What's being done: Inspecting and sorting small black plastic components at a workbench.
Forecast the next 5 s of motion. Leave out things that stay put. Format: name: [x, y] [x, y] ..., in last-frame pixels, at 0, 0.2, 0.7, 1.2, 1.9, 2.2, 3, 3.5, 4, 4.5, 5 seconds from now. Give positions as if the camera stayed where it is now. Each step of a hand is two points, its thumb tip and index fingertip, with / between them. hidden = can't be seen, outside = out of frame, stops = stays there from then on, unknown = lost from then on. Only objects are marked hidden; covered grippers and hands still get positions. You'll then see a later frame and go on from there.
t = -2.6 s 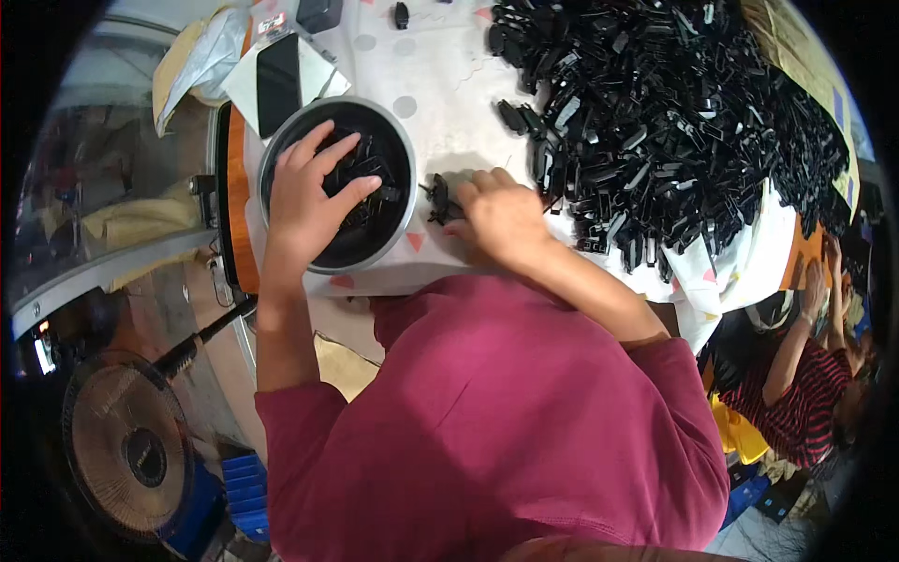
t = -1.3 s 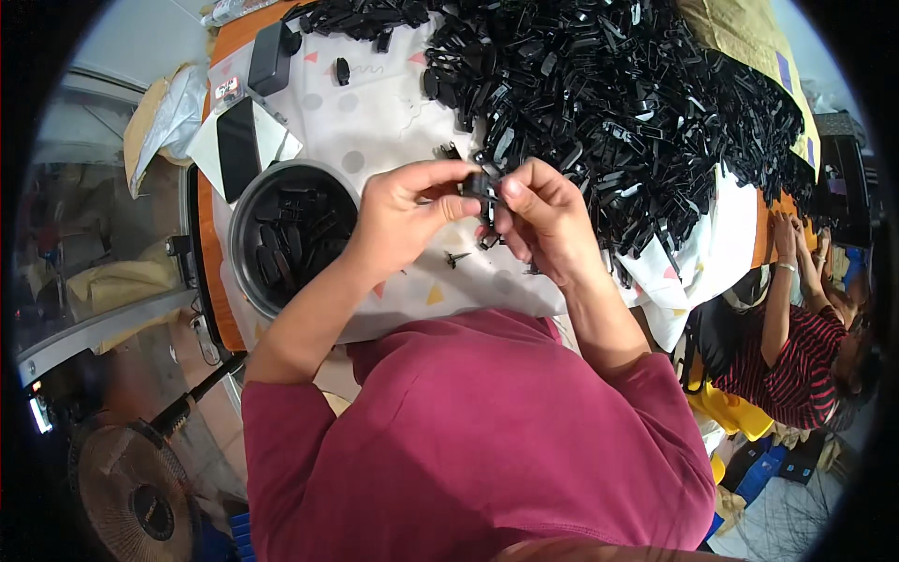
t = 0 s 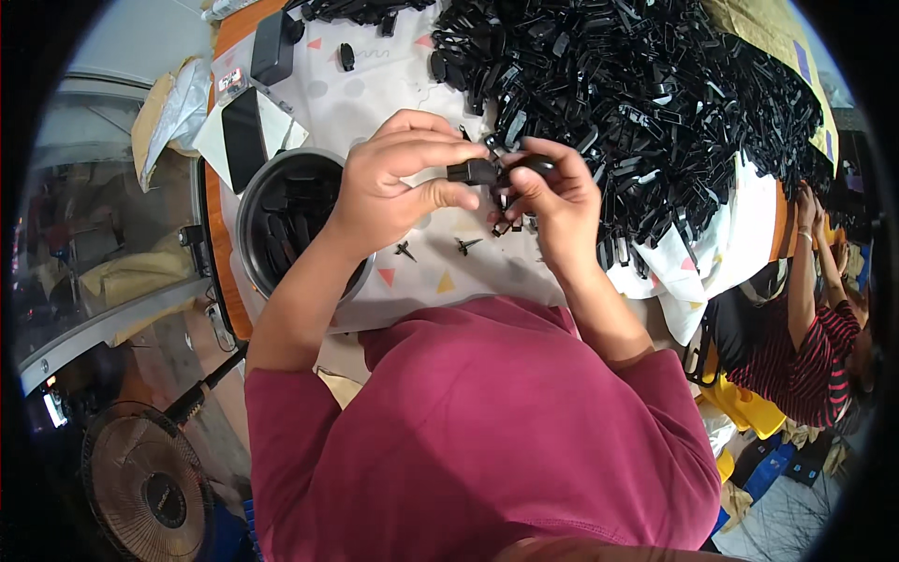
black plastic clip body: [473, 171] [464, 161] [456, 136] [481, 161] [476, 183] [496, 175] [485, 191] [477, 190] [467, 189] [451, 187] [444, 154]
black plastic clip lever: [528, 167] [555, 175] [569, 171] [520, 177] [506, 202] hidden hidden hidden hidden hidden hidden
left hand: [475, 200]/[481, 153] [472, 174]/[473, 140] [480, 154]/[487, 132] [485, 179]/[485, 140] [480, 193]/[482, 158] [490, 183]/[494, 149] [465, 193]/[477, 178] [513, 131]/[501, 114] [498, 150]/[486, 141] [501, 160]/[511, 115] [499, 179]/[490, 137]
right hand: [519, 171]/[522, 143] [554, 174]/[559, 154] [576, 174]/[578, 148] [540, 186]/[537, 152] [521, 207]/[516, 172] [508, 203]/[517, 170] [496, 149]/[505, 140] [607, 134]/[602, 121] [598, 141]/[594, 133] [530, 140]/[538, 101] [535, 164]/[531, 132]

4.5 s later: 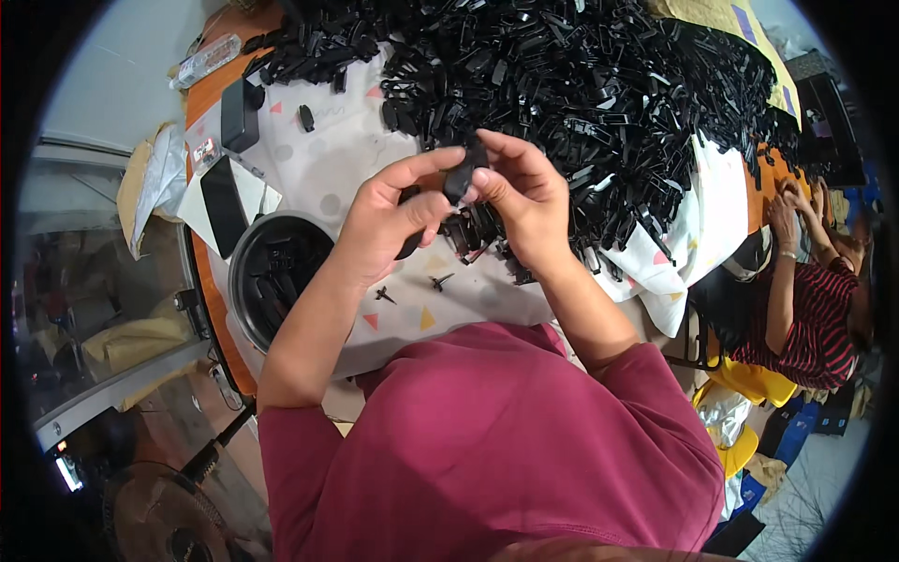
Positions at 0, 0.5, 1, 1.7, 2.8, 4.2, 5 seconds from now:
black plastic clip body: [409, 232] [399, 202] hidden hidden hidden hidden hidden
black plastic clip body: [461, 176] [448, 187] [455, 200] [331, 282] hidden hidden hidden
heap of black plastic parts: hidden hidden hidden [315, 31] outside [404, 170] [402, 159]
left hand: [449, 200]/[454, 155] [452, 217]/[438, 180] [450, 214]/[436, 178] [355, 284]/[349, 257] outside [373, 176]/[361, 122] [431, 158]/[428, 136]
right hand: [477, 175]/[479, 136] [483, 197]/[472, 169] [489, 213]/[471, 186] [431, 265]/[420, 236] outside [403, 137]/[389, 94] [542, 178]/[540, 154]

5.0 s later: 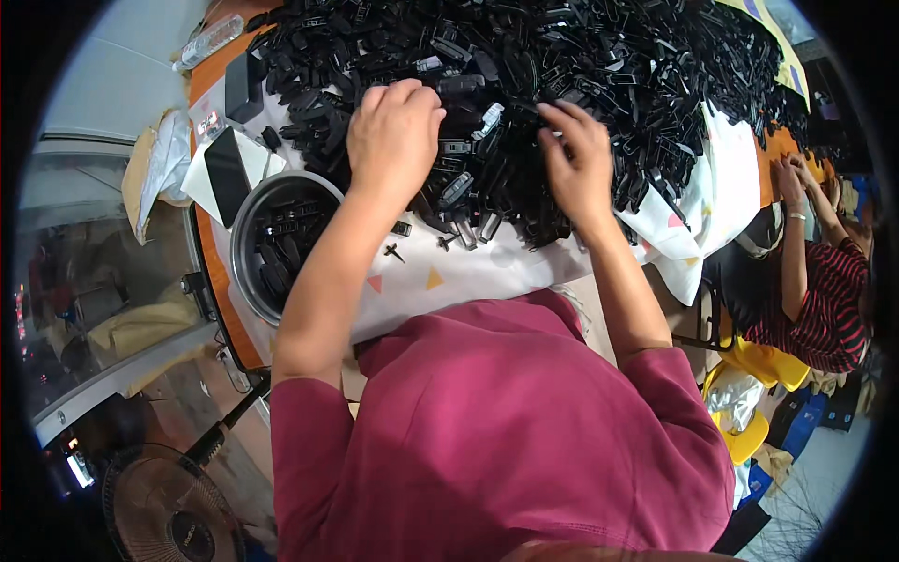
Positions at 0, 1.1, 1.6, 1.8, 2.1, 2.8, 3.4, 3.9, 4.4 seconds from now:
black plastic clip body: hidden [386, 210] [436, 196] [445, 190] [456, 189] [467, 208] hidden hidden hidden
black plastic clip lever: hidden [514, 160] [481, 178] [491, 172] [483, 188] hidden hidden hidden hidden
black plastic clip body: hidden hidden hidden hidden hidden hidden hidden [415, 130] [484, 158]
left hand: [437, 113]/[434, 91] [400, 218]/[381, 195] [464, 225]/[446, 180] [467, 212]/[446, 168] [478, 218]/[451, 165] [449, 207]/[456, 181] [467, 140]/[454, 120] [399, 115]/[425, 112] [476, 153]/[479, 131]
right hand: [551, 135]/[548, 110] [522, 171]/[519, 144] [488, 189]/[483, 155] [501, 186]/[492, 152] [490, 198]/[478, 163] [476, 223]/[478, 200] [551, 89]/[558, 77] [556, 118]/[559, 98] [527, 104]/[528, 85]

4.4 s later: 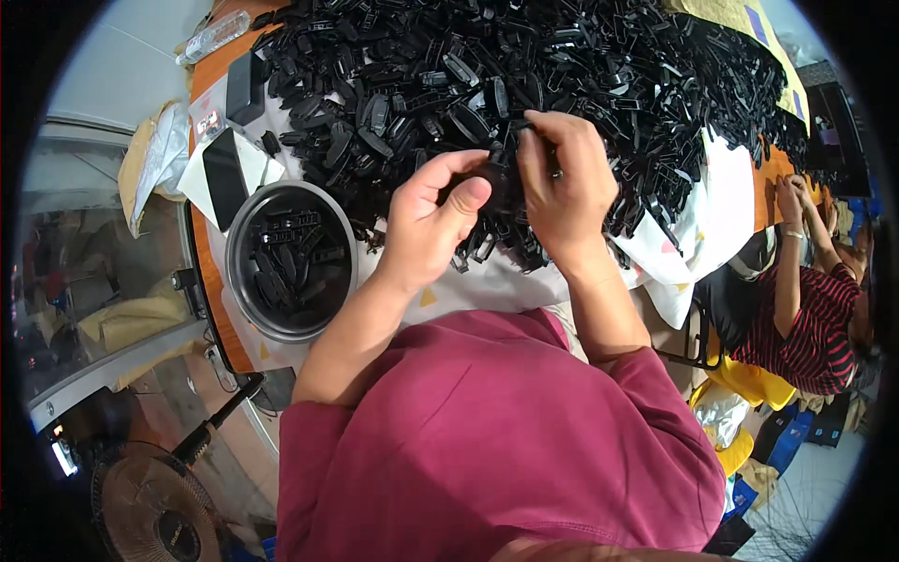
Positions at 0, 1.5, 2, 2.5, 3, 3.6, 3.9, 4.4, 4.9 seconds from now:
black plastic clip body: [485, 183] [446, 191] [480, 197] [483, 208] [431, 261] hidden hidden hidden hidden
black plastic clip body: hidden hidden hidden hidden hidden [404, 175] [451, 212] [469, 211] [462, 204]
black plastic clip lever: hidden hidden hidden hidden hidden [532, 241] [561, 212] [483, 172] [489, 203]
left hand: [478, 178]/[481, 154] [440, 188]/[443, 176] [471, 211]/[466, 188] [471, 219]/[470, 188] [421, 212]/[434, 212] [408, 188]/[393, 165] [446, 202]/[457, 185] [470, 246]/[476, 172] [480, 238]/[452, 192]
right hand: [531, 130]/[534, 111] [524, 218]/[530, 193] [531, 183]/[515, 201] [512, 192]/[505, 208] [487, 252]/[497, 232] [534, 252]/[548, 237] [547, 220]/[552, 195] [493, 195]/[490, 157] [492, 215]/[483, 179]

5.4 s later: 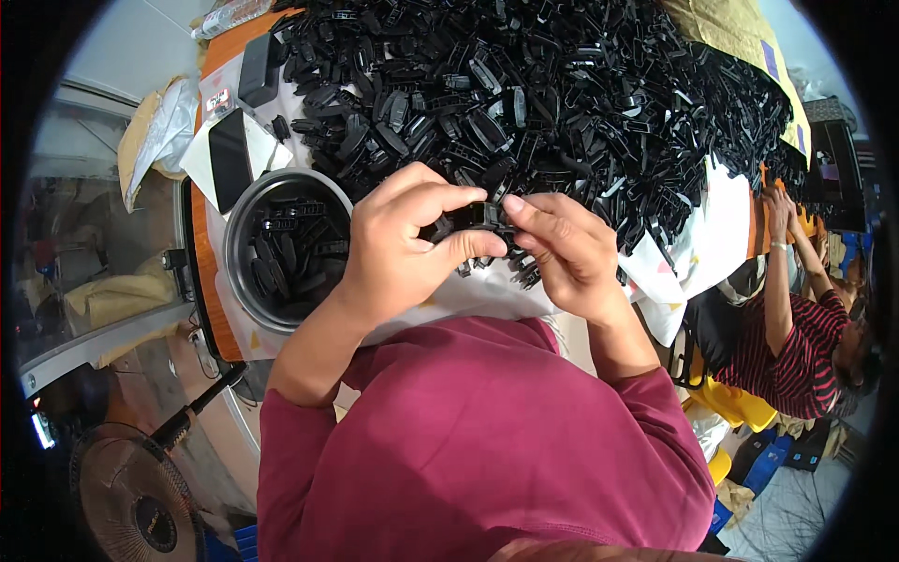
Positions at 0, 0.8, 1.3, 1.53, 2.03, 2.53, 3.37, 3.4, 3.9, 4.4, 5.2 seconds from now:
black plastic clip body: [489, 215] [428, 255] hidden hidden hidden hidden hidden hidden hidden hidden hidden
black plastic clip: hidden hidden hidden hidden [571, 241] [530, 156] [493, 193] [494, 191] hidden hidden hidden
black plastic clip body: hidden hidden hidden hidden hidden hidden hidden hidden hidden [427, 179] [480, 208]
left hand: [498, 244]/[478, 196] [396, 251]/[405, 231] [433, 185]/[421, 176] [437, 186]/[424, 173] [422, 181]/[413, 169] [473, 188]/[468, 172] [483, 210]/[484, 172] [488, 208]/[487, 167] [406, 136]/[402, 142] [443, 195]/[427, 157] [476, 225]/[473, 190]
right hand: [519, 232]/[508, 199] [459, 272]/[462, 241] [546, 285]/[540, 272] [540, 288]/[533, 273] [553, 243]/[563, 221] [538, 174]/[543, 164] [515, 217]/[507, 190] [513, 216]/[509, 189] [494, 249]/[504, 225] [504, 260]/[499, 238] [505, 212]/[497, 207]

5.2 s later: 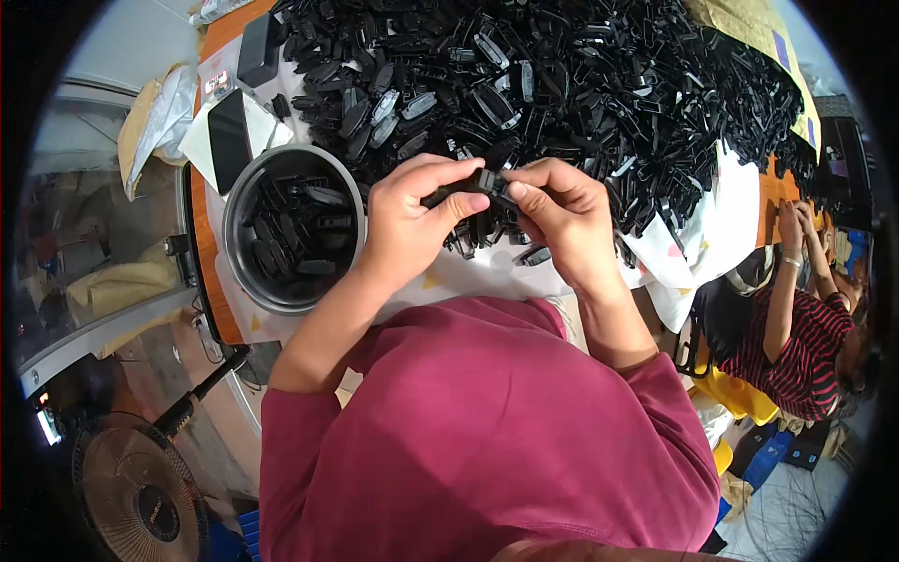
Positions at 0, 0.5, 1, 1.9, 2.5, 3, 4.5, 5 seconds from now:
black plastic clip body: hidden hidden hidden [460, 140] [487, 145] [494, 175] hidden hidden
black plastic clip lever: hidden hidden hidden [596, 91] [528, 154] [520, 185] hidden hidden
black plastic clip body: hidden hidden hidden hidden hidden hidden [415, 98] [493, 144]
black plastic clip lever: hidden hidden hidden hidden hidden hidden [603, 121] [533, 143]
left hand: [483, 201]/[480, 164] [492, 182]/[488, 156] [399, 108]/[401, 111] [447, 154]/[452, 126] [514, 176]/[490, 119] [512, 206]/[501, 147] [415, 122]/[408, 104] [488, 168]/[490, 121]
right hand: [514, 188]/[506, 182] [505, 196]/[513, 165] [550, 187]/[558, 168] [588, 99]/[596, 82] [550, 172]/[543, 134] [549, 195]/[528, 167] [615, 106]/[618, 110] [518, 151]/[513, 122]

